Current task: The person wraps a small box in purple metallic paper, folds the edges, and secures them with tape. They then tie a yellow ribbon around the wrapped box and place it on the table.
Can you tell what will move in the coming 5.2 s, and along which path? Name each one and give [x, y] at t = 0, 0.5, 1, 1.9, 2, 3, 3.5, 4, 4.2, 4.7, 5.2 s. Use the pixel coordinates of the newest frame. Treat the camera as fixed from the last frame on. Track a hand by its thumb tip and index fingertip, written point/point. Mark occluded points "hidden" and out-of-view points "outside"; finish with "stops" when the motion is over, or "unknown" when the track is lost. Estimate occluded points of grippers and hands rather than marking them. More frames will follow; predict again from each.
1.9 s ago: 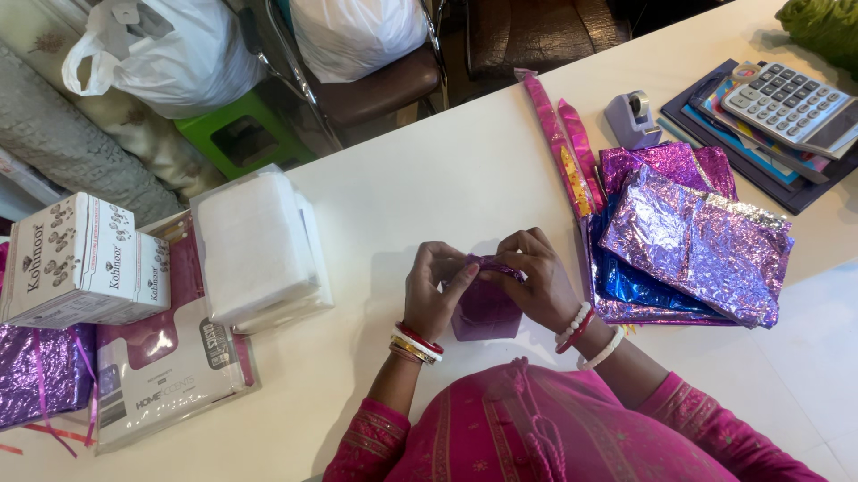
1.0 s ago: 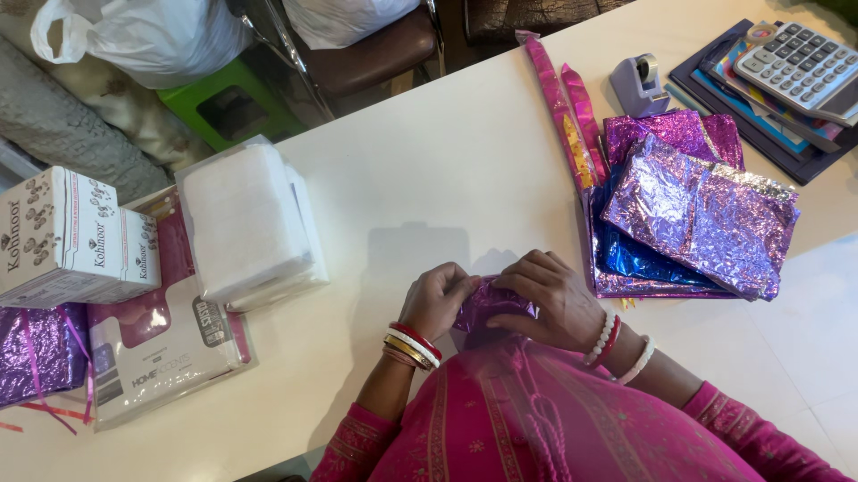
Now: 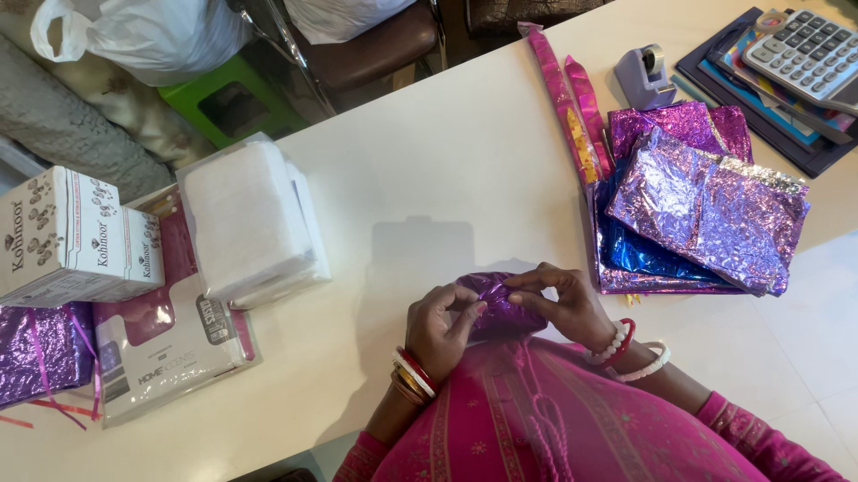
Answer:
small box wrapped in purple foil: [496, 303] [501, 308] [497, 310] [489, 301] [488, 302] [482, 299] [454, 218] [447, 210] stops
left hand: [480, 301]/[477, 298] [493, 329]/[483, 313] [499, 329]/[481, 299] [472, 301]/[462, 306] [470, 301]/[459, 307] [471, 303]/[464, 294] [437, 198]/[432, 202] [420, 189]/[419, 189] [419, 188]/[419, 191] [419, 189]/[420, 191] [414, 186]/[415, 185]
right hand: [513, 300]/[506, 283] [522, 328]/[516, 302] [511, 307]/[522, 291] [506, 319]/[513, 311] [504, 315]/[512, 313] [497, 288]/[490, 273] [462, 208]/[464, 182] [659, 71]/[662, 75] [662, 84]/[663, 94] [658, 89]/[655, 92] [666, 98]/[661, 104]

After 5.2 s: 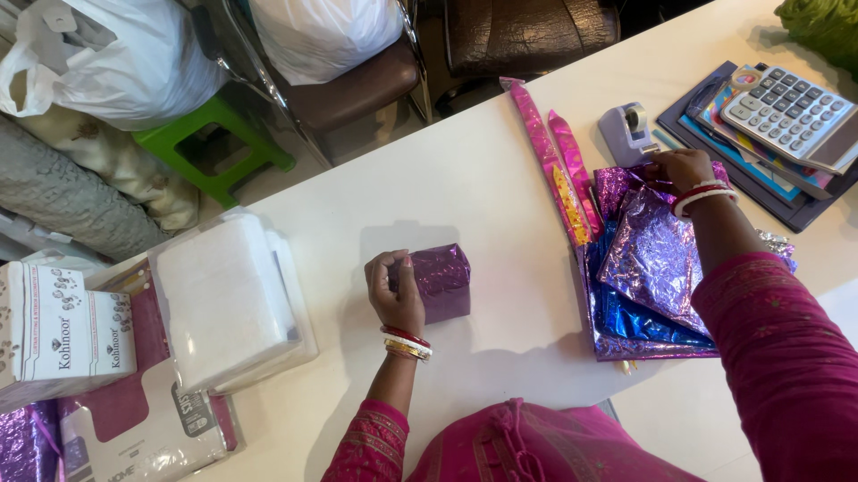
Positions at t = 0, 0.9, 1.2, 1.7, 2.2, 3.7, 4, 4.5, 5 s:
left hand: [404, 259]/[406, 257] [407, 263]/[410, 260] [409, 265]/[413, 263] [417, 269]/[420, 266] [426, 279]/[429, 274] [417, 285]/[420, 278] [416, 281]/[419, 275] [414, 279]/[417, 273] [407, 276]/[412, 270]
right hand: [656, 152]/[651, 157] [650, 164]/[655, 166] [681, 164]/[682, 169] [465, 260]/[461, 263] [466, 272]/[469, 275] [658, 141]/[662, 144] [650, 139]/[654, 149] [651, 141]/[649, 141] [666, 157]/[662, 166]

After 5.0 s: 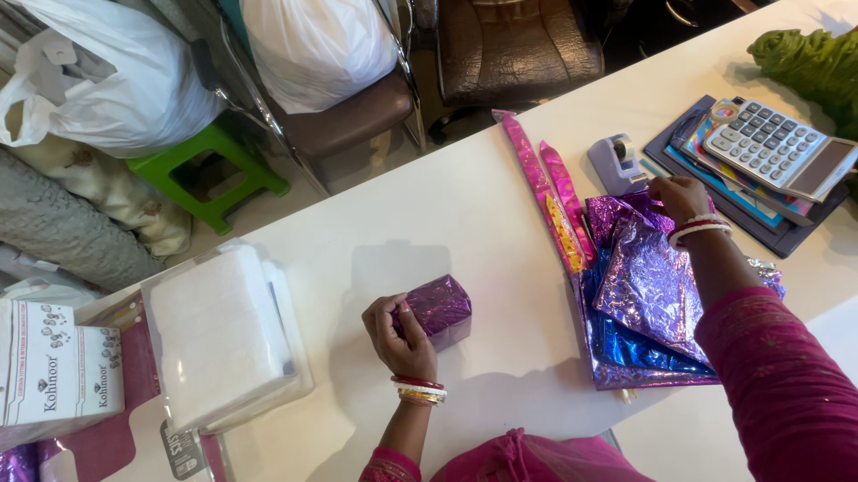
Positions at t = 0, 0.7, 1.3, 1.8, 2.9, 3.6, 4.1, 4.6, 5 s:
small box wrapped in purple foil: [437, 312] [436, 308] [427, 318] [426, 333] [396, 362] [394, 364] [393, 351] [397, 331] [400, 328]
magenta foil sheet: [621, 213] [621, 213] [641, 204] [615, 216] [585, 284] stops
stack of lilac and blue foil sheets: [652, 289] [652, 289] [652, 289] [652, 289] [652, 289] [652, 289] [652, 289] [652, 289] [670, 338]
left hand: [401, 304]/[405, 297] [399, 304]/[403, 297] [404, 304]/[408, 297] [408, 304]/[412, 297] [399, 310]/[396, 292] [406, 315]/[406, 303] [392, 293]/[392, 288] [401, 288]/[376, 279] [399, 289]/[363, 288]
right hand: [651, 180]/[648, 188] [636, 185]/[649, 189] [681, 181]/[688, 190] [639, 188]/[639, 190] [423, 304]/[424, 302] [419, 310]/[429, 287] [429, 314]/[448, 279] [518, 303]/[529, 266] [558, 372]/[580, 316]

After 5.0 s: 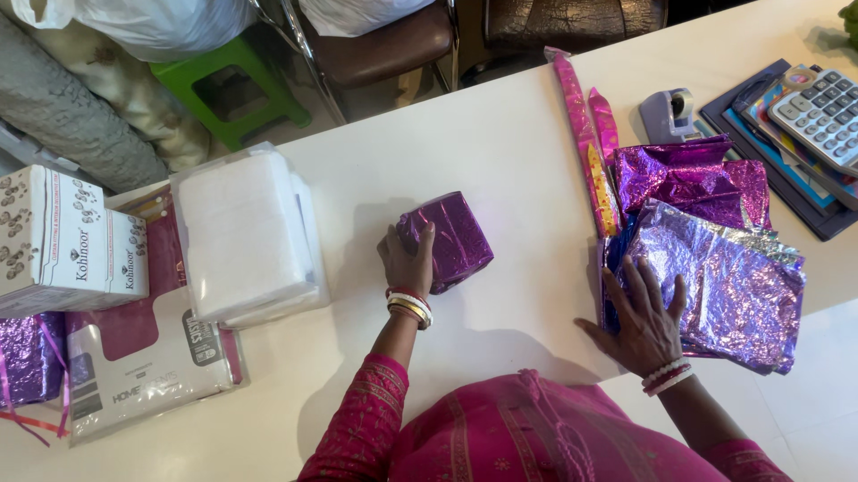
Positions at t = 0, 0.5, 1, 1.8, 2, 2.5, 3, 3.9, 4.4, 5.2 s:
small box wrapped in purple foil: [448, 240] [440, 243] [440, 243] [449, 233] [444, 229] [444, 221] [446, 221] [443, 225] [446, 227] [447, 234]
stack of lilac and blue foil sheets: [713, 284] [750, 266] [721, 252] [755, 267] stops
left hand: [431, 224]/[392, 223] [414, 273]/[384, 253] [418, 316]/[380, 278] [432, 286]/[439, 226] [428, 283]/[440, 232] [447, 280]/[441, 230] [438, 283]/[443, 227] [433, 281]/[443, 229] [443, 278]/[443, 228] [441, 283]/[447, 232]
right hand: [579, 321]/[609, 269] [613, 281]/[648, 238] [566, 236]/[572, 238] [680, 126]/[688, 125] [675, 122]/[689, 126] [700, 118]/[698, 127] [686, 138]/[687, 144] [689, 144]/[684, 148] [574, 215]/[572, 209] [446, 280]/[445, 273]

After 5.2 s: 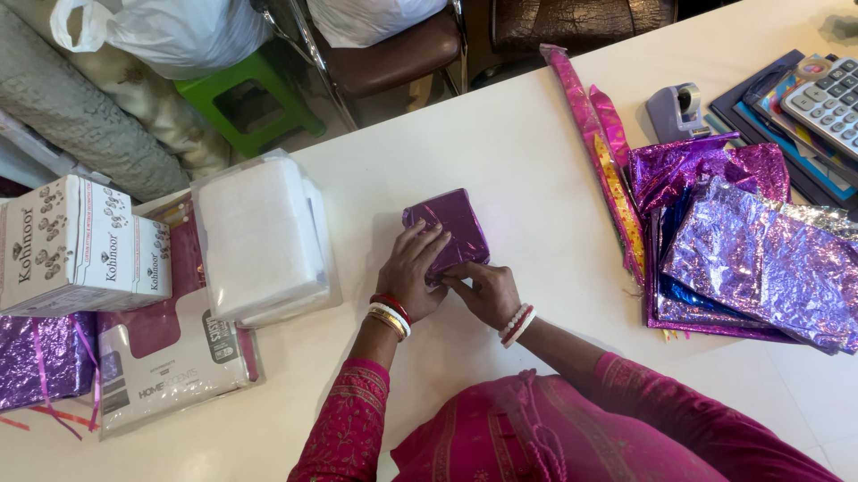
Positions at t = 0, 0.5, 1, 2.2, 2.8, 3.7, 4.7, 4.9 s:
yellow ribbon with red hearts: [617, 191] [617, 191] [617, 191] [617, 191] [617, 191] [637, 208] outside [615, 456]
long pack of pink ribbons: [595, 150] [595, 150] [595, 150] [595, 150] [595, 150] [595, 150] [584, 214] [550, 249]
stack of lilac and blue foil sheets: [760, 266] [760, 266] [760, 266] [760, 266] [742, 251] [786, 217] [803, 268] [803, 268]
left hand: [443, 283]/[448, 232] [442, 272]/[444, 233] [440, 270]/[444, 232] [443, 268]/[443, 231] [451, 308]/[429, 260] [466, 339]/[467, 310] [532, 302]/[545, 278] [480, 310]/[483, 280]
right hand: [448, 280]/[447, 273] [449, 278]/[451, 270] [449, 269]/[467, 257] [456, 271]/[475, 254] [630, 254]/[635, 253] [663, 301]/[687, 295] [846, 403]/[829, 398] [629, 333]/[606, 335]

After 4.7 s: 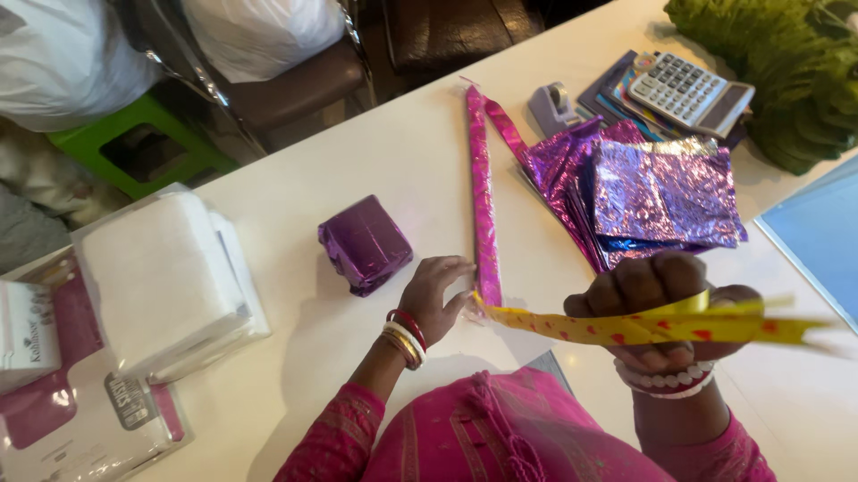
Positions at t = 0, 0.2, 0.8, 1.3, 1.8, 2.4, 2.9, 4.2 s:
yellow ribbon with red hearts: [643, 328] [413, 373] [344, 339] [348, 354] [353, 368] [361, 332] [299, 392] [299, 333]
long pack of pink ribbons: [483, 198] [434, 227] stops
left hand: [462, 293]/[470, 268] [411, 309]/[409, 279] [374, 307]/[387, 294] [391, 312]/[398, 302] [410, 316]/[381, 299] [411, 309]/[399, 308] [399, 310]/[394, 305] [391, 286]/[384, 288]
right hand: [701, 318]/[693, 319] [531, 297]/[514, 303] [412, 301]/[415, 299] [402, 313]/[401, 297] [417, 297]/[420, 293] [418, 323]/[418, 303] [451, 363]/[467, 384] [686, 274]/[679, 267]

